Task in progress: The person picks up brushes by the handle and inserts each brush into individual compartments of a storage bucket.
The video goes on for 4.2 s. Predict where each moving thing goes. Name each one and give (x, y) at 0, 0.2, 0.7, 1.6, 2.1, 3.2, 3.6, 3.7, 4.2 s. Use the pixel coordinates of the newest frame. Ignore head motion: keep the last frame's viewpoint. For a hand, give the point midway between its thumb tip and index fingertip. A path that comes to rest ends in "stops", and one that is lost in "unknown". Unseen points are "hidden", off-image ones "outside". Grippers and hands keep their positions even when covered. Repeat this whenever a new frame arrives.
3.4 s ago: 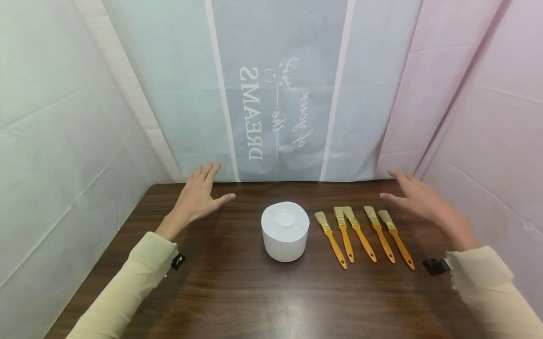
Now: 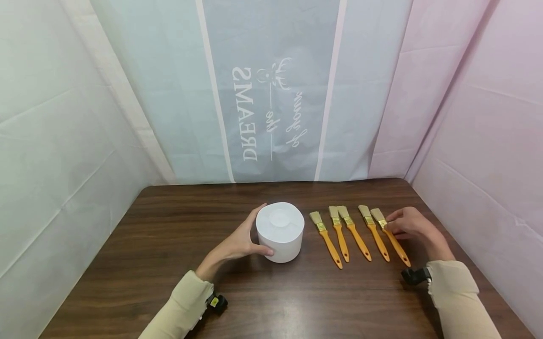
paintbrush with orange handle: (390, 234) (390, 235) (391, 234) (388, 229) (380, 228) (362, 221) (353, 218) (350, 218) (341, 216)
right hand: (394, 227) (393, 227) (394, 226) (391, 218) (382, 214) (365, 207) (356, 204) (353, 204) (343, 201)

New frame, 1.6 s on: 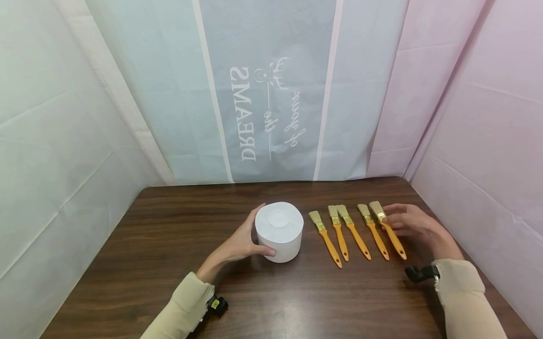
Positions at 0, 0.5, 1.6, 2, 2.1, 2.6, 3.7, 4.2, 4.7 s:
paintbrush with orange handle: (388, 228) (380, 227) (362, 220) (353, 217) (349, 217) (340, 215) (322, 213) (316, 209) (309, 199)
right hand: (390, 217) (381, 213) (364, 206) (355, 203) (352, 203) (342, 200) (325, 197) (321, 192) (318, 184)

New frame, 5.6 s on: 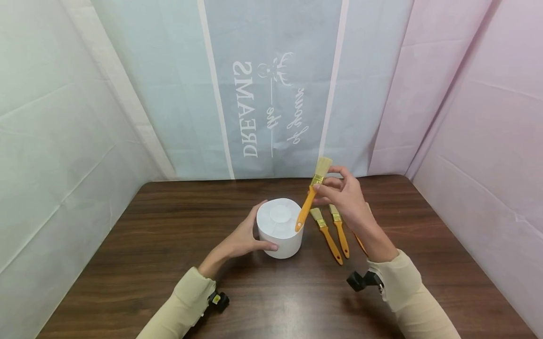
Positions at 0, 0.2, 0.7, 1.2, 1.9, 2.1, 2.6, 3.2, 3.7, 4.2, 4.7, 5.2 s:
paintbrush with orange handle: (311, 193) (310, 192) (309, 192) (309, 192) (309, 194) (308, 194) (306, 196) (305, 197) (305, 200) stops
right hand: (324, 179) (323, 178) (321, 179) (319, 180) (320, 181) (319, 182) (317, 183) (316, 183) stops

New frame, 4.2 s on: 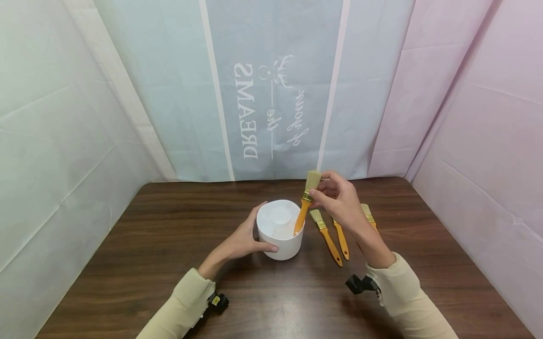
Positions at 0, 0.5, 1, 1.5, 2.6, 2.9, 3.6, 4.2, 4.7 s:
paintbrush with orange handle: (305, 202) (305, 204) (304, 205) (304, 207) (303, 210) (302, 211) (300, 213) stops
right hand: (315, 187) (315, 189) (314, 188) (315, 188) (313, 190) (312, 192) (310, 195) stops

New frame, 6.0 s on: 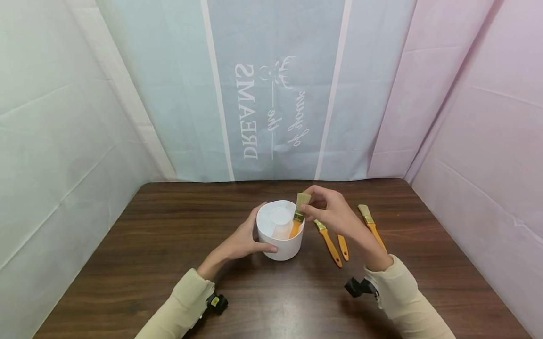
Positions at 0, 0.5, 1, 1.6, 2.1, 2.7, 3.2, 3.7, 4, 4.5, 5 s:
right hand: (305, 206) (304, 211) (304, 211) (306, 212) (305, 213) (304, 215) (304, 216) (306, 217) (310, 215) (337, 205) (365, 195)

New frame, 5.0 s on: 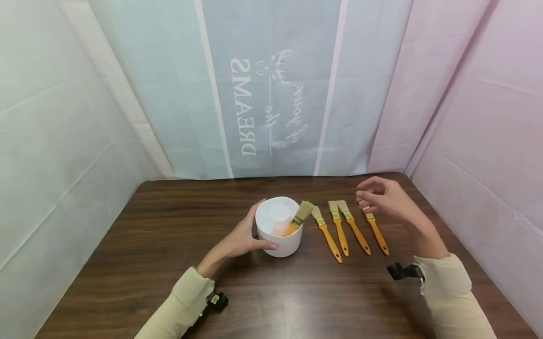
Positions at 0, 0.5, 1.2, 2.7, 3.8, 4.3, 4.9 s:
left hand: (274, 223) (274, 223) (274, 223) (268, 226) (264, 227) (265, 227) (269, 227)
right hand: (364, 191) (374, 196) (379, 209) (377, 216) (379, 215) (381, 213) (379, 210)

